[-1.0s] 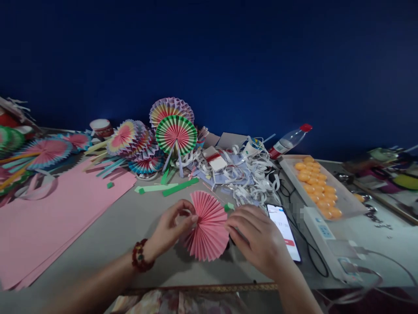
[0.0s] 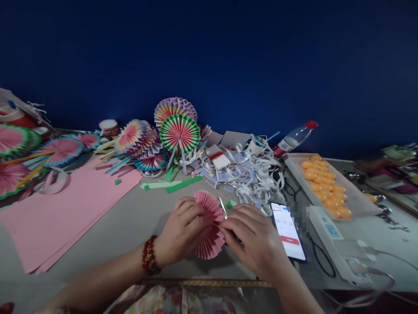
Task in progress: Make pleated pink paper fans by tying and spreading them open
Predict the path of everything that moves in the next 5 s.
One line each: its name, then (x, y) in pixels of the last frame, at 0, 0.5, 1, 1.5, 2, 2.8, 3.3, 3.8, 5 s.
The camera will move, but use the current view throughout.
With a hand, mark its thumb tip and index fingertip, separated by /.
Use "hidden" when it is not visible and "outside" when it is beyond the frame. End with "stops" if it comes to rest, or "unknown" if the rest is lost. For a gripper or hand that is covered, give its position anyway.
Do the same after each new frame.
pink pleated paper fan: (208, 225) (209, 228) (210, 226) (207, 222) (203, 220) (180, 225) (181, 225) (177, 226) (179, 224)
thin roll of white tape: hidden hidden hidden hidden hidden (212, 215) (209, 218) (214, 230) (218, 205)
left hand: (210, 225)/(213, 225) (211, 223)/(215, 228) (206, 223)/(210, 225) (201, 222)/(203, 222) (199, 215)/(197, 219) (178, 217)/(182, 208) (194, 220)/(199, 206) (203, 215)/(203, 216) (177, 217)/(177, 220)
right hand: (225, 226)/(223, 231) (224, 228)/(222, 233) (228, 225)/(225, 230) (227, 222)/(223, 227) (231, 230)/(227, 233) (217, 230)/(215, 228) (218, 234)/(217, 236) (229, 234)/(227, 222) (218, 214)/(215, 214)

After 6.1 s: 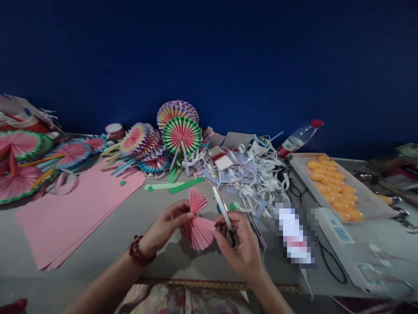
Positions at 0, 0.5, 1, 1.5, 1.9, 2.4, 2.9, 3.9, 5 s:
pink pleated paper fan: (197, 222) (197, 220) (193, 222) (192, 223) (191, 224) (192, 234) (197, 242) (191, 231) (200, 240)
thin roll of white tape: (225, 217) (213, 222) (222, 220) (220, 222) (220, 222) (223, 218) (220, 216) (214, 208) (214, 208)
short strip of white tape: hidden hidden hidden hidden hidden hidden hidden (207, 218) (202, 190)
left hand: (195, 213)/(196, 211) (199, 207)/(203, 204) (200, 215)/(202, 209) (200, 215)/(203, 208) (201, 215)/(197, 214) (203, 221)/(198, 224) (201, 230)/(201, 238) (200, 217)/(196, 220) (216, 226)/(214, 228)
right hand: (218, 229)/(219, 222) (215, 237)/(215, 230) (233, 232)/(229, 236) (231, 235)/(228, 242) (230, 237)/(227, 243) (231, 230)/(232, 239) (229, 222)/(228, 231) (220, 213)/(224, 215) (214, 222)/(213, 204)

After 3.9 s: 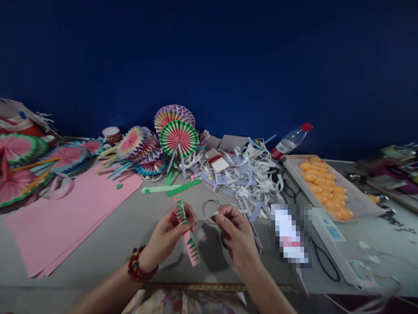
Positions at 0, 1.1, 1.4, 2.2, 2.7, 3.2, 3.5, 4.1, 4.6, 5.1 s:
pink pleated paper fan: (187, 232) (197, 241) (198, 250) (194, 254) (198, 246) (197, 247) (197, 246) (197, 246) (198, 244) (198, 242)
short strip of white tape: (204, 219) (198, 192) (202, 198) (211, 216) (215, 237) (217, 235) (212, 225) (207, 223) stops
left hand: (197, 217)/(193, 221) (213, 226)/(211, 229) (217, 236)/(209, 242) (205, 253)/(215, 224) (205, 255)/(214, 219) (206, 257)/(213, 216) (207, 257)/(215, 213) (208, 256)/(215, 210) (209, 253)/(215, 207) (208, 251)/(213, 206)
right hand: (216, 214)/(220, 216) (210, 222)/(209, 205) (214, 223)/(220, 185) (217, 211)/(229, 180) (234, 221)/(235, 224) (220, 221)/(224, 223) (216, 216)/(221, 217) (214, 214)/(217, 214) stops

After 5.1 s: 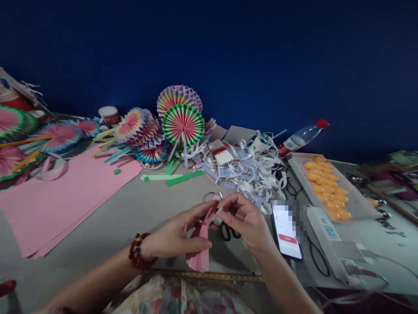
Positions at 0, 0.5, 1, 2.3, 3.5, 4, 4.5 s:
pink pleated paper fan: (201, 236) (201, 235) (202, 235) (202, 236) (200, 244) (199, 242) (205, 247)
left hand: (211, 246)/(218, 201) (212, 246)/(218, 201) (211, 246)/(216, 200) (210, 247)/(211, 197) (209, 232)/(215, 234) (206, 230)/(206, 234) unknown
right hand: (219, 211)/(224, 208) (217, 208)/(221, 205) (215, 208)/(220, 205) (214, 209)/(221, 194) (220, 213)/(225, 199) (222, 210)/(225, 198) (228, 210)/(228, 204)

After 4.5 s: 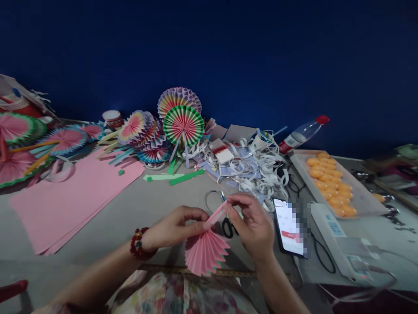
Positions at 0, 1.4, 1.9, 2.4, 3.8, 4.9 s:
pink pleated paper fan: (206, 241) (202, 235) (205, 231) (207, 228) (204, 233) (206, 232)
right hand: (228, 206)/(227, 199) (215, 221)/(212, 214) (217, 221)/(213, 218) (217, 219)/(211, 221) (214, 224)/(209, 224) (216, 224)/(211, 225)

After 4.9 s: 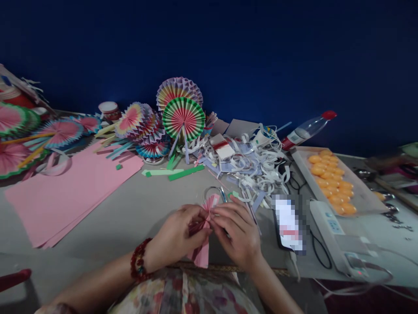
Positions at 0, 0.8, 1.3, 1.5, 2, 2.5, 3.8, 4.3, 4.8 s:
pink pleated paper fan: (205, 229) (205, 228) (204, 228) (205, 228) (205, 227) (205, 227) (191, 223) (197, 222) (199, 221)
left hand: (206, 229)/(208, 226) (206, 227)/(208, 224) (205, 228)/(208, 224) (206, 228)/(208, 224) (207, 227)/(208, 223) (207, 227)/(211, 221) (195, 217)/(192, 219) (202, 217)/(201, 219) (203, 213)/(203, 217)
right hand: (215, 221)/(211, 222) (215, 220)/(208, 220) (214, 221)/(207, 219) (215, 221)/(208, 218) (215, 221)/(209, 218) (213, 221)/(209, 217) (248, 188)/(242, 184) (240, 198)/(233, 193) (220, 231)/(212, 222)

